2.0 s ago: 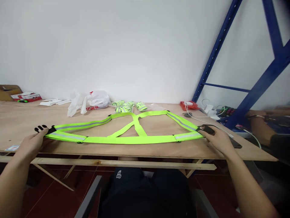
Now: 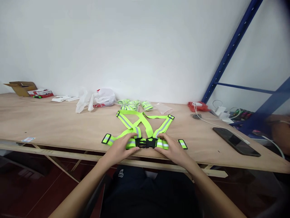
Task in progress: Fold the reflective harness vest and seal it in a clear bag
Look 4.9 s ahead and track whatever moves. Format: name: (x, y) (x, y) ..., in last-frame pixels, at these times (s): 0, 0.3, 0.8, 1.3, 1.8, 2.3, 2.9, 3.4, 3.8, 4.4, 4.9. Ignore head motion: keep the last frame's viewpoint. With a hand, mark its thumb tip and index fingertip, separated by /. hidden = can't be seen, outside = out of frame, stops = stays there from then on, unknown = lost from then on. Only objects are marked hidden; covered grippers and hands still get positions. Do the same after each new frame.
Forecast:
left hand: (138, 147)/(138, 135) (138, 143)/(137, 133) (143, 143)/(141, 134) (144, 143)/(143, 135) (144, 145)/(143, 137) (143, 145)/(142, 136) (144, 145)/(142, 137) (144, 146)/(143, 137) (145, 147)/(144, 138) (147, 150)/(146, 141) (134, 146)/(135, 135)
right hand: (157, 146)/(157, 138) (160, 148)/(159, 138) (162, 144)/(160, 136) (163, 143)/(161, 135) (163, 145)/(161, 137) (163, 145)/(161, 138) (162, 147)/(160, 140) (161, 148)/(159, 140) (161, 148)/(158, 140) (157, 151)/(155, 143) (174, 148)/(171, 135)

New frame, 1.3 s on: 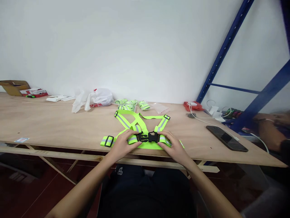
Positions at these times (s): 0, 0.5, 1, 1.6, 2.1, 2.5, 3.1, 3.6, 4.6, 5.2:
neon yellow reflective harness vest: (142, 127) (142, 127) (143, 128) (143, 128) (143, 128) (143, 128) (143, 128) (144, 128) (146, 128) (148, 128)
left hand: (141, 141)/(140, 134) (141, 143)/(140, 135) (140, 143)/(139, 135) (140, 143)/(139, 135) (141, 144)/(140, 136) (141, 145)/(141, 137) (143, 148)/(142, 139) (131, 144)/(132, 134) (118, 150)/(120, 139) (122, 136)/(122, 128)
right hand: (159, 141)/(157, 134) (159, 143)/(157, 136) (159, 143)/(157, 136) (158, 145)/(156, 138) (157, 146)/(155, 138) (157, 146)/(155, 138) (153, 149)/(151, 141) (169, 146)/(167, 134) (188, 134)/(182, 125) (190, 133)/(186, 124)

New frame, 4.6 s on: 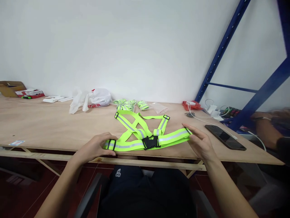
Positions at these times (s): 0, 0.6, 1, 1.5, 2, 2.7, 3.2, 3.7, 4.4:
neon yellow reflective harness vest: (145, 129) (147, 129) (146, 126) (144, 129) (144, 128) (143, 128) (151, 129) stops
left hand: (117, 152)/(119, 140) (120, 137)/(121, 128) (109, 129)/(109, 125) (111, 146)/(112, 138) (131, 153)/(135, 141) (142, 158)/(145, 143) (161, 168)/(167, 147) (162, 170)/(168, 151) (162, 171)/(169, 152)
right hand: (187, 133)/(181, 125) (189, 133)/(185, 124) (189, 137)/(185, 129) (179, 149)/(175, 144) (174, 146)/(170, 135) (164, 160)/(163, 139) (176, 153)/(174, 139) (162, 135)/(160, 131) (158, 127)/(157, 122)

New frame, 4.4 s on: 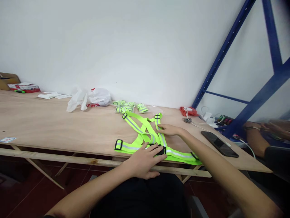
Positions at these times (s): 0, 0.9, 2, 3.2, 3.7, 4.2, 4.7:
left hand: (160, 175)/(167, 156) (162, 178)/(169, 158) (160, 165)/(168, 158) (164, 160)/(166, 159) (162, 161)/(165, 159) (162, 170)/(170, 157) (128, 119)/(129, 113)
right hand: (156, 130)/(155, 126) (158, 121)/(161, 120) (158, 104)/(159, 103) (156, 97)/(158, 95) (150, 117)/(150, 116) (150, 115)/(149, 115) (158, 150)/(153, 139)

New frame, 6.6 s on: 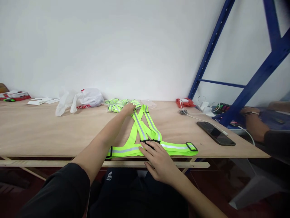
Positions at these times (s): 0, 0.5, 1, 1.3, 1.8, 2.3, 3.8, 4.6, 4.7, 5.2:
left hand: (133, 111)/(135, 110) (138, 118)/(137, 117) (138, 121)/(139, 114) (116, 146)/(122, 134) (111, 152)/(117, 143) (110, 150)/(114, 141) (134, 125)/(134, 121) (171, 156)/(168, 151) (171, 162)/(167, 158) (166, 171)/(167, 157)
right hand: (148, 161)/(138, 149) (147, 160)/(138, 149) (144, 160)/(136, 147) (155, 152)/(149, 142) (152, 149)/(148, 141) (152, 149)/(149, 142) (153, 150)/(146, 146) (183, 150)/(182, 144) (185, 152)/(182, 145) (186, 142)/(184, 134)

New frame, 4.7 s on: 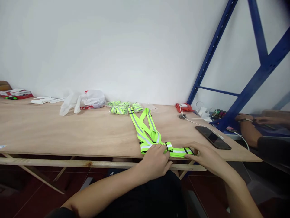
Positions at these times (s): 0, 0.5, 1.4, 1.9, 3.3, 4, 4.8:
neon yellow reflective harness vest: (148, 133) (148, 134) (143, 130) (144, 131) (145, 135) (144, 133) (146, 132)
left hand: (171, 163)/(168, 159) (167, 171)/(168, 158) (160, 171)/(159, 164) (145, 154)/(147, 156) (144, 158)/(146, 149) (146, 149)/(146, 145) (144, 135)/(141, 135)
right hand: (184, 153)/(182, 148) (186, 144)/(183, 136) (133, 148)/(132, 139) (136, 134)/(132, 137) (155, 159)/(147, 149) (155, 150)/(148, 144) (153, 137)/(152, 131)

